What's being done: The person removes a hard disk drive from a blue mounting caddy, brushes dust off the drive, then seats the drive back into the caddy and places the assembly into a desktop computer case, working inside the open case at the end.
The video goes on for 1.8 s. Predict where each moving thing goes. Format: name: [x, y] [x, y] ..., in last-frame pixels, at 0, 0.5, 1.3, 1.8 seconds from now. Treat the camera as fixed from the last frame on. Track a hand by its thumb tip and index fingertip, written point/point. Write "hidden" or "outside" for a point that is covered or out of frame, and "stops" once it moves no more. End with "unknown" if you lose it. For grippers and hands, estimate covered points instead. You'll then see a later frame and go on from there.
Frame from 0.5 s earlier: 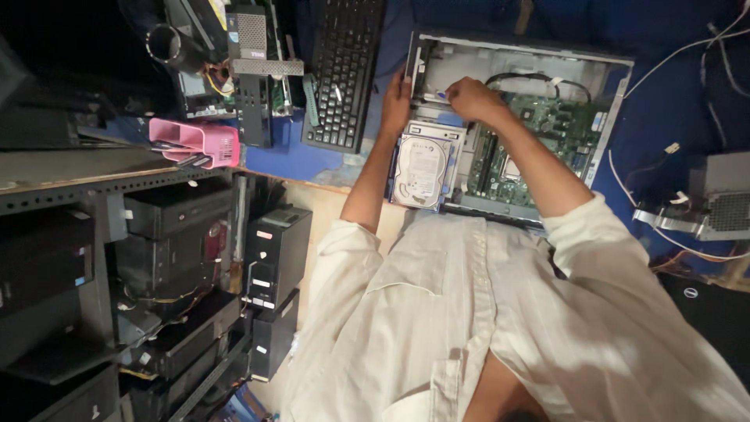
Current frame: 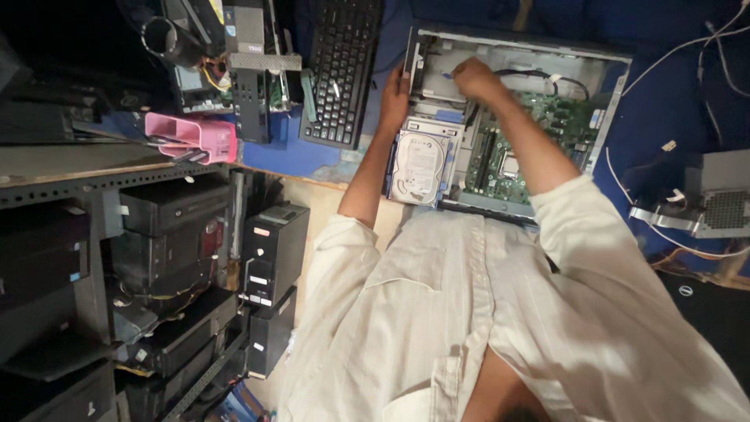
small blue-handled brush: [448, 76] [441, 62] [448, 75] hidden
right hand: [431, 63]/[430, 67] [431, 52]/[422, 49] [439, 60]/[435, 58] [433, 79]/[427, 76]

